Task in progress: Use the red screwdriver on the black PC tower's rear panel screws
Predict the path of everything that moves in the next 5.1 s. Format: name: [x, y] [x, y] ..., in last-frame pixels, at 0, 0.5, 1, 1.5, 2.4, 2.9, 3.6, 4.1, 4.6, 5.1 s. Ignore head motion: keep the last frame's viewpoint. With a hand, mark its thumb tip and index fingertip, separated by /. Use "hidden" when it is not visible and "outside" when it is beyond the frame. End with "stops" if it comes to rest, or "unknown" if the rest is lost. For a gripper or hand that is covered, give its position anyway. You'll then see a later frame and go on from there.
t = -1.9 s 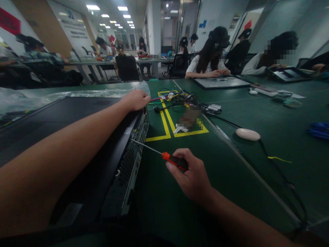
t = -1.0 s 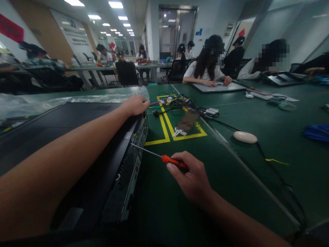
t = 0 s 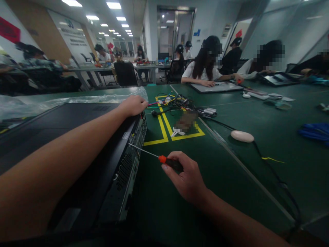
right hand: [165, 165]/[166, 162] [166, 165]/[167, 161] [165, 163]/[163, 162] [166, 165]/[167, 163] [166, 165]/[166, 162] [167, 161]/[165, 159] [167, 164]/[168, 162] [167, 164]/[168, 161] [168, 162]/[168, 158] [169, 159]/[167, 159]

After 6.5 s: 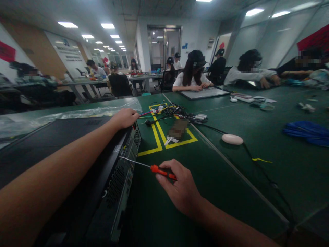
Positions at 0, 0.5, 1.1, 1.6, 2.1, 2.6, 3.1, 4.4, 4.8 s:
right hand: [159, 175]/[159, 171] [159, 175]/[158, 169] [163, 179]/[160, 176] [162, 182]/[160, 179] [161, 181]/[159, 178] [160, 180]/[158, 175] [161, 180]/[159, 175] [158, 180]/[158, 172] [159, 175]/[160, 171]

